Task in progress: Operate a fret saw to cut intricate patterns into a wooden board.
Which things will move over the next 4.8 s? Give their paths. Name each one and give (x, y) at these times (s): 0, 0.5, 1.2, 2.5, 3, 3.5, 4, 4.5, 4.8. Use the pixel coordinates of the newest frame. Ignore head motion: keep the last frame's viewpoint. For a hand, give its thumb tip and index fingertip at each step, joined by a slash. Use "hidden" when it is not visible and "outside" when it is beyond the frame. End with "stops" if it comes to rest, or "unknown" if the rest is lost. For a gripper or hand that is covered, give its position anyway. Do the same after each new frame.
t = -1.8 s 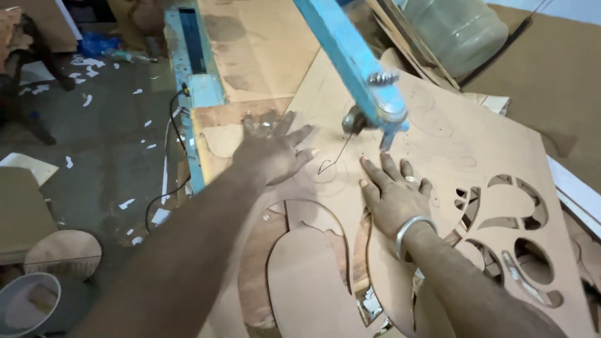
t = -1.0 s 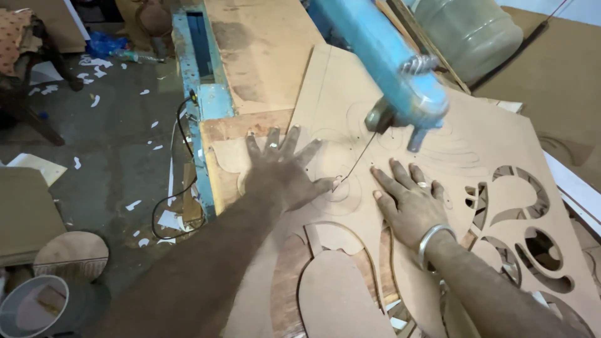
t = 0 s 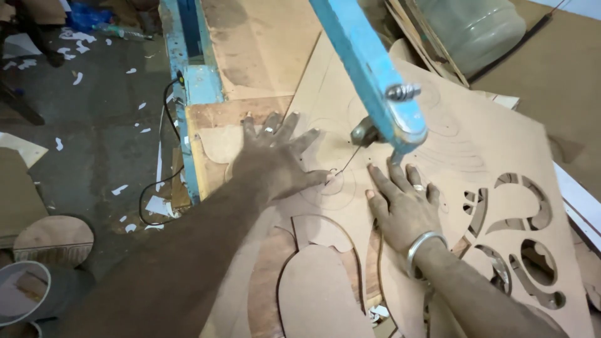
large tan wooden board with cut-out patterns: (396, 230) (394, 228) (395, 228) (398, 217) (401, 214) (403, 207) (407, 203) (405, 195) (406, 192)
left hand: (329, 179)/(318, 127) (328, 180)/(317, 127) (328, 178)/(317, 126) (331, 173)/(311, 124) (328, 173)/(309, 125) (327, 172)/(305, 128) (327, 171)/(302, 127) stops
right hand: (371, 195)/(373, 165) (372, 194)/(374, 165) (372, 193)/(374, 164) (375, 181)/(373, 154) (377, 177)/(373, 151) (377, 172)/(373, 147) (377, 169)/(374, 145) (375, 163)/(372, 148) (374, 160)/(376, 150)

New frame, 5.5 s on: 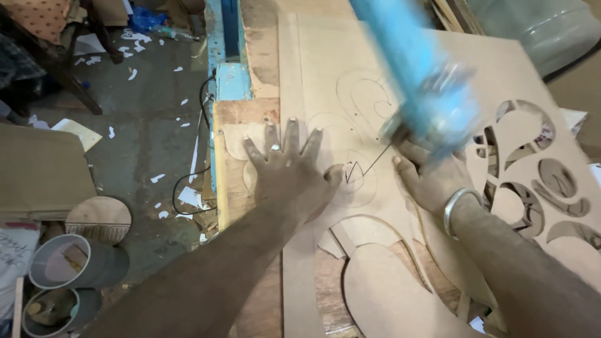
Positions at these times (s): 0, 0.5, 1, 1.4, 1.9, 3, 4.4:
large tan wooden board with cut-out patterns: (430, 199) (437, 185) (441, 173) (435, 170) (436, 164) (435, 158) (419, 147)
left hand: (339, 169)/(315, 129) (341, 166)/(315, 126) (346, 164)/(317, 124) (345, 158)/(315, 122) (342, 160)/(311, 124) (333, 162)/(310, 131) (344, 160)/(328, 121)
right hand: (399, 161)/(401, 145) (401, 149)/(399, 129) (398, 147)/(403, 139) (395, 149)/(400, 138) (393, 147)/(386, 124) (386, 163)/(384, 132) (381, 181)/(372, 152)

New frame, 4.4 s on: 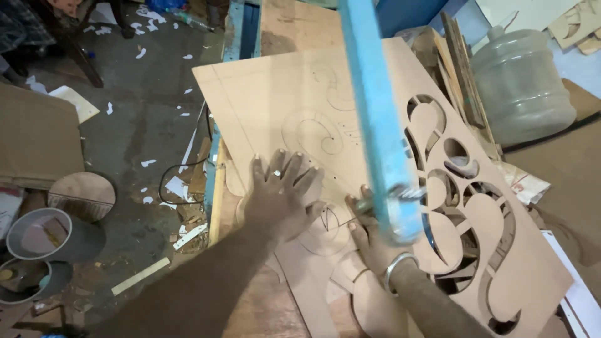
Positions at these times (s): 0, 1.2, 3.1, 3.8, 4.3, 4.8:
large tan wooden board with cut-out patterns: (389, 207) (375, 184) (358, 171) (355, 167) (341, 158) (333, 156)
left hand: (322, 206)/(316, 167) (322, 203)/(307, 167) (317, 202)/(299, 165) (314, 201)/(298, 166) (309, 205)/(296, 171) (309, 205)/(295, 174)
right hand: (353, 226)/(350, 198) (357, 219)/(347, 191) (355, 205)/(343, 181) (354, 203)/(340, 177) (351, 201)/(335, 175) (349, 196)/(331, 171)

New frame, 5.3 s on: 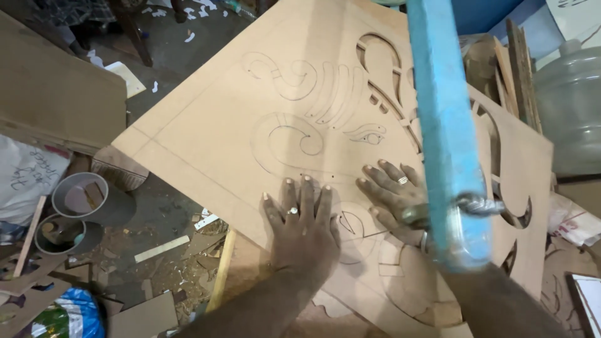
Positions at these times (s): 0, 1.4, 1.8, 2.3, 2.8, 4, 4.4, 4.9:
large tan wooden board with cut-out patterns: (362, 163) (417, 213) (426, 247) (418, 255) (411, 249) (411, 245) stops
left hand: (333, 219)/(324, 184) (344, 191)/(349, 166) (350, 170)/(352, 147) (356, 185)/(359, 155) (356, 185)/(358, 155) (354, 179)/(356, 150) stops
right hand: (371, 210)/(360, 178) (381, 228)/(385, 199) (382, 234)/(397, 215) (377, 239)/(394, 223) (361, 253)/(386, 218) (363, 250)/(384, 214) (363, 250)/(384, 216) (363, 249)/(384, 220)

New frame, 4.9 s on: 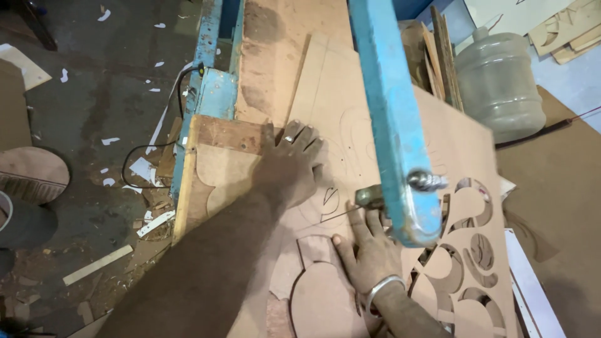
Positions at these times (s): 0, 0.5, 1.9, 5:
large tan wooden board with cut-out patterns: (381, 226) (381, 225) (385, 225) (320, 296)
left hand: (320, 168)/(319, 138) (320, 167)/(319, 138) (322, 164)/(320, 133) (310, 184)/(307, 151)

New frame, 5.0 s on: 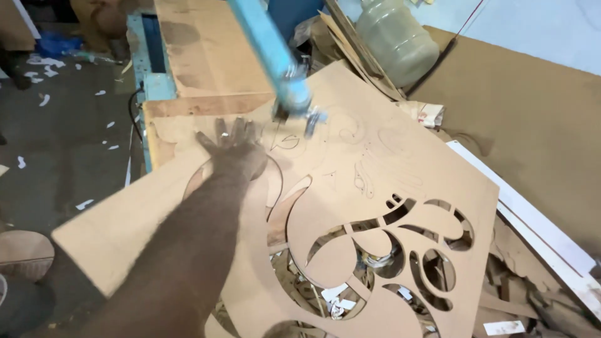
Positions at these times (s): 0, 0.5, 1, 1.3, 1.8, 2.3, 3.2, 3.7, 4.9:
large tan wooden board with cut-out patterns: (302, 225) (275, 249) (275, 236) (273, 225) (267, 221) (264, 219) (260, 218) (258, 217) (247, 211)
left hand: (259, 141)/(250, 122) (262, 146)/(256, 125) (272, 145)/(267, 124) stops

